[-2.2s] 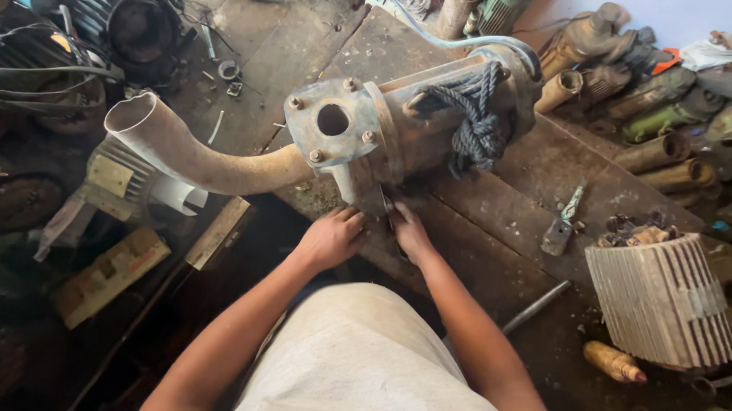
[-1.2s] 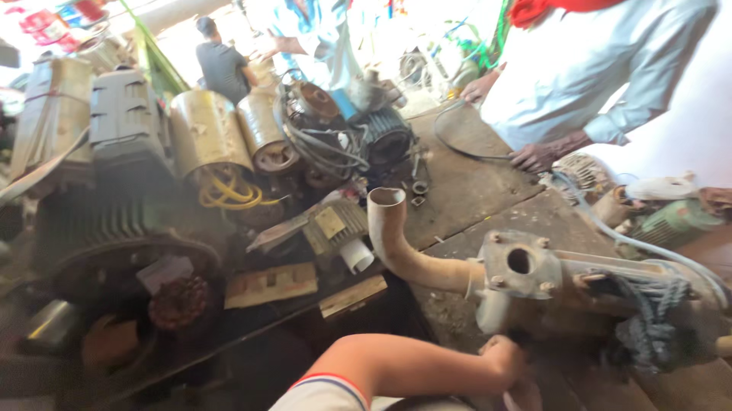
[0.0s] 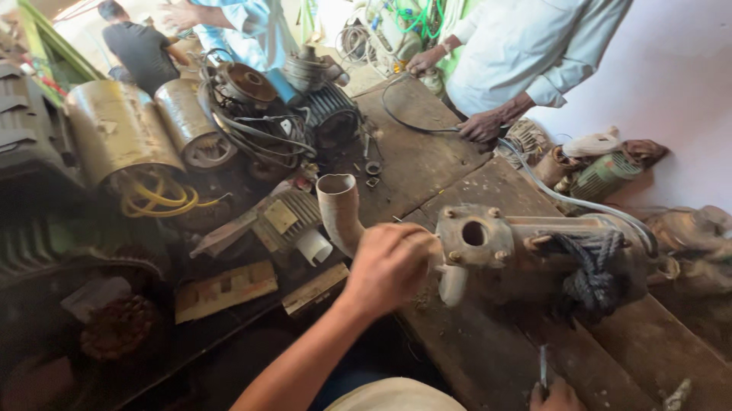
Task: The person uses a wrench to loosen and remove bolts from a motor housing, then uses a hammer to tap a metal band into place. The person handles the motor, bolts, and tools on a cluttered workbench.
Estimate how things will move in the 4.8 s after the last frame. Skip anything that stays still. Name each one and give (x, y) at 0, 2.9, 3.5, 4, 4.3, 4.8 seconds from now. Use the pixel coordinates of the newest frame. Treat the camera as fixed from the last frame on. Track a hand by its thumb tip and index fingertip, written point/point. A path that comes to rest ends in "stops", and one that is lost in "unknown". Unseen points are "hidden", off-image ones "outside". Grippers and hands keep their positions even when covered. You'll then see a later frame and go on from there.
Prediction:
pump motor with curved pipe and knotted rope: (532, 260) hidden hidden (536, 226) (562, 221) (560, 219)
long offset ring wrench: (543, 371) hidden hidden (592, 347) stops
small open-ended wrench: hidden hidden hidden outside (623, 394) hidden

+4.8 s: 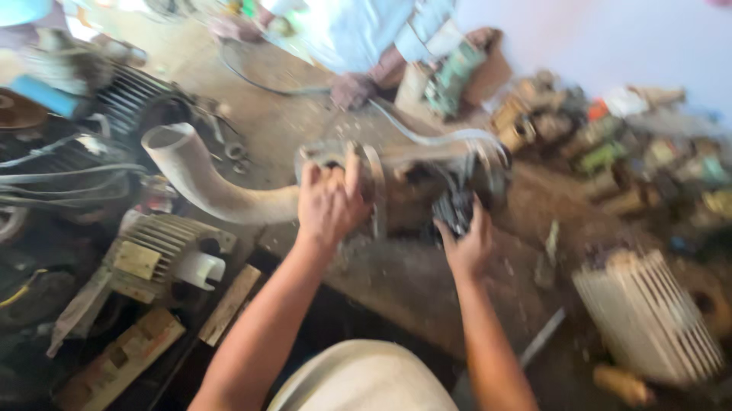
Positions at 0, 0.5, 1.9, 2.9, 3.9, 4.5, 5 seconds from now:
pump motor with curved pipe and knotted rope: (403, 188) (404, 172) (395, 174) (391, 171) (403, 188) stops
small open-ended wrench: hidden hidden (352, 236) (367, 259) hidden (355, 237) (354, 234)
left hand: (377, 196)/(351, 152) (360, 150)/(339, 102) (351, 120)/(327, 91) (353, 118)/(329, 98) (351, 122)/(334, 98) stops
right hand: (436, 221)/(476, 197) (427, 154)/(468, 131) (350, 240)/(350, 223) (374, 269)/(367, 256) (340, 236)/(335, 231) (348, 237)/(352, 222) (350, 240)/(352, 223)

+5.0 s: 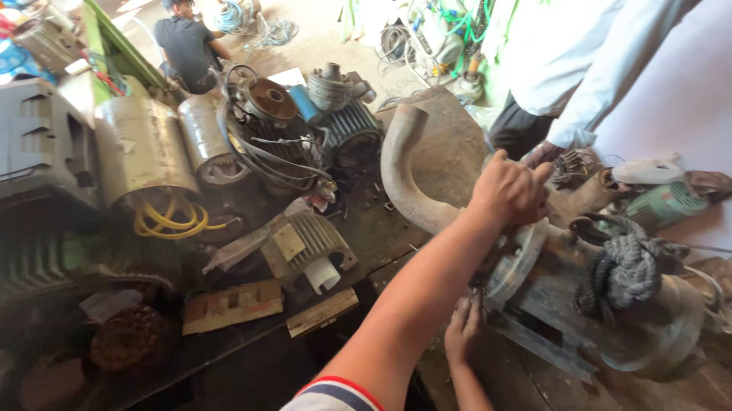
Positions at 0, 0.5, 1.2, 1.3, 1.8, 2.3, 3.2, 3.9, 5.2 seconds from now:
pump motor with curved pipe and knotted rope: (566, 285) (566, 292) (562, 286) (560, 294) (553, 282) (555, 279) (557, 273) stops
small open-ended wrench: (474, 299) (470, 301) (465, 303) (469, 314) (461, 311) (460, 302) (452, 308) (467, 301) (461, 299)
right hand: (467, 302)/(476, 288) (466, 309)/(472, 293) (471, 298)/(464, 298) (474, 296)/(469, 295) (467, 304)/(460, 298) (468, 294)/(460, 291) (459, 315)/(446, 319) (473, 296)/(457, 290) (459, 311)/(449, 304)

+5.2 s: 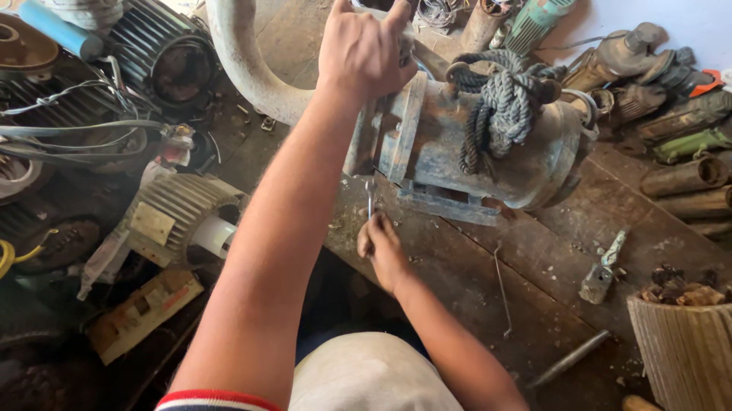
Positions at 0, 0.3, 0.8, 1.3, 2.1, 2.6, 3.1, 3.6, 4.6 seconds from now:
pump motor with curved pipe and knotted rope: (441, 137) (443, 138) (439, 139) (440, 141) (438, 147) (437, 152) stops
small open-ended wrench: (371, 203) (379, 197) (375, 193) (372, 200) (368, 212) (374, 222) (374, 195) (374, 209) (370, 206)
left hand: (411, 57)/(398, 8) (411, 56)/(401, 5) (408, 52)/(393, 15) (412, 59)/(394, 5) (409, 64)/(391, 10) (410, 71)/(393, 15) (409, 70)/(388, 25) (404, 69)/(387, 35) (407, 76)/(384, 41)
right hand: (372, 217)/(362, 214) (383, 197)/(373, 200) (381, 187)/(373, 195) (376, 195)/(364, 208) (374, 191)/(365, 198) (371, 213)/(369, 197) (371, 201)/(372, 185) (365, 206)/(373, 186) (365, 206)/(374, 189)

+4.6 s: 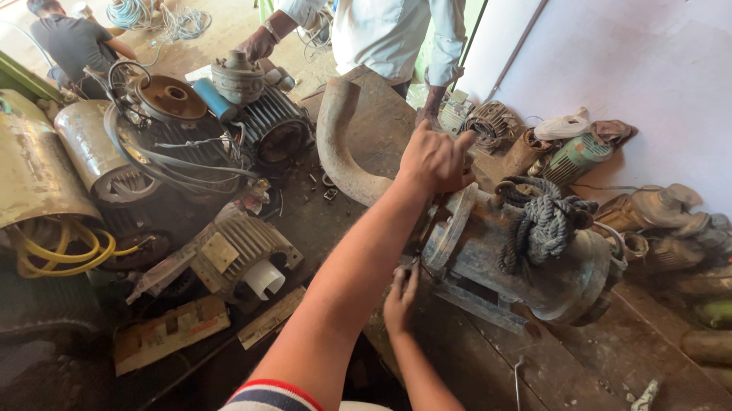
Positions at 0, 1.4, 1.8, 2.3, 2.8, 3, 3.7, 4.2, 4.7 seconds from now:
pump motor with curved pipe and knotted rope: (483, 242) (488, 241) (479, 237) (481, 236) (483, 235) (483, 228) stops
small open-ended wrench: (407, 274) (408, 270) (410, 282) (410, 270) (404, 269) (410, 256) (411, 268) (410, 262) (403, 265)
left hand: (472, 176)/(460, 146) (473, 177)/(470, 129) (468, 170)/(465, 130) (467, 168)/(463, 134) (468, 166)/(463, 136) (469, 167)/(464, 137) (472, 164)/(461, 136) (474, 165)/(463, 133) (470, 160)/(465, 132)
right hand: (402, 273)/(414, 260) (407, 260)/(405, 257) (414, 279)/(405, 275) (413, 261)/(409, 261) (410, 266)/(399, 272) (409, 241)/(412, 258) (416, 271)/(408, 274) (413, 267)/(406, 268) (406, 262)/(400, 271)

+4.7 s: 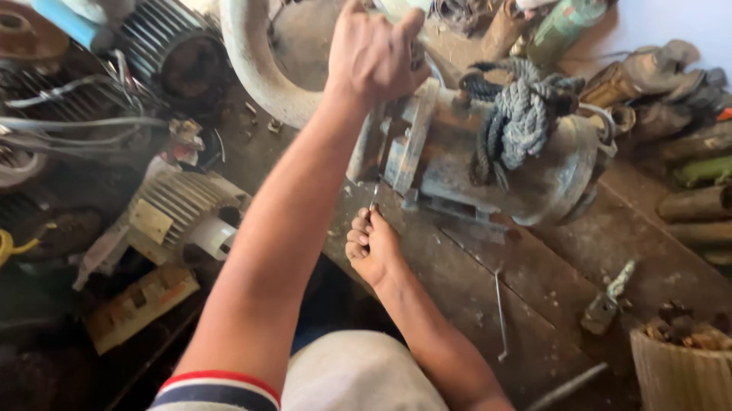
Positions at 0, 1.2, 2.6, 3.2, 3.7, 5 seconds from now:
small open-ended wrench: (373, 205) (388, 196) (381, 196) (379, 197) (382, 194) (393, 207)
left hand: (426, 62)/(414, 23) (425, 64)/(406, 37) (431, 60)/(418, 24) (426, 69)/(415, 30) (424, 68)/(415, 27) (426, 70)/(414, 35)
right hand: (376, 201)/(370, 213) (386, 203)/(387, 191) (375, 205)/(379, 189) (372, 200)/(376, 183) (377, 201)/(379, 188) (390, 211)/(390, 194)

